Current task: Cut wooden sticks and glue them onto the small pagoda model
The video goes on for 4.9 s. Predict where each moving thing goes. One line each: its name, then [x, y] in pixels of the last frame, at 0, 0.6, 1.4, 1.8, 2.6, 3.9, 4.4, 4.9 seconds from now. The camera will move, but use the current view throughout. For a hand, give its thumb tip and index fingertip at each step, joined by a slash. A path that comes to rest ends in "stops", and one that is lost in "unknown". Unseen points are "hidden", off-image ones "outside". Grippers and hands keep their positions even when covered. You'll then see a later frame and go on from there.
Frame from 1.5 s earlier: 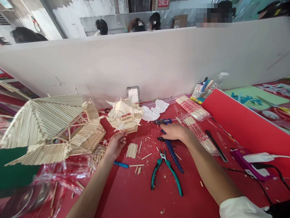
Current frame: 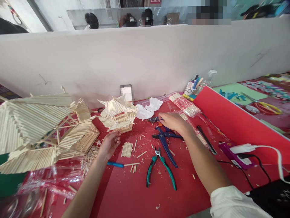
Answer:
blue hot glue gun: [157, 119] [159, 120] [165, 114] [153, 127] [137, 131] [136, 130] [138, 129] [144, 126]
right hand: [162, 120]/[161, 120] [162, 127]/[166, 126] [164, 124]/[167, 129] [148, 135]/[152, 134] [132, 136]/[139, 134] [131, 134]/[132, 132] [133, 133]/[135, 133] [141, 130]/[141, 131]

